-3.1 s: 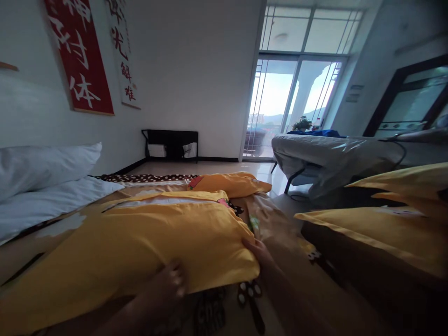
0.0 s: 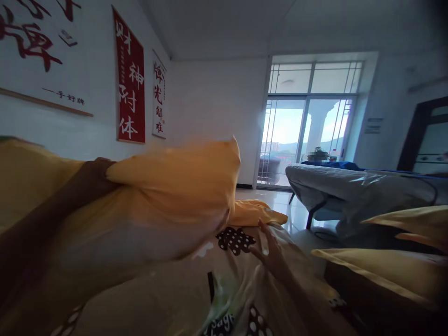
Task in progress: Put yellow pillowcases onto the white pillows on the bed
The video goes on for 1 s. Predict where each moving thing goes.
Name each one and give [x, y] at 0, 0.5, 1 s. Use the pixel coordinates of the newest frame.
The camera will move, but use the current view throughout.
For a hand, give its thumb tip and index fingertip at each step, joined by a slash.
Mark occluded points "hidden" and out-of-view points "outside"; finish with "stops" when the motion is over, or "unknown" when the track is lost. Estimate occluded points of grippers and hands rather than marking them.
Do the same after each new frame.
white pillow in a yellow pillowcase: [137, 210] [156, 244] [165, 281]
left hand: [129, 173]/[120, 176] [135, 190]/[134, 190] [141, 242]/[146, 231]
right hand: [249, 246]/[256, 224] [240, 223]/[242, 230] [240, 236]/[238, 234]

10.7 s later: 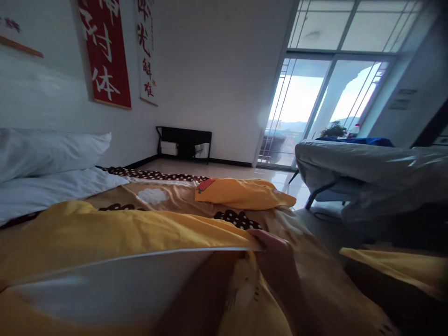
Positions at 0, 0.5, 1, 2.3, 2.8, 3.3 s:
white pillow in a yellow pillowcase: [143, 271] [139, 282] [127, 285] [140, 269] [124, 291] [85, 311]
right hand: [259, 249]/[243, 236] [250, 238]/[247, 244] unknown

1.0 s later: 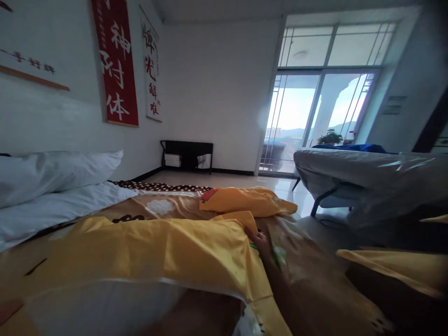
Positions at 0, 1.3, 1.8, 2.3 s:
white pillow in a yellow pillowcase: [147, 278] [154, 269] [147, 280] [122, 291]

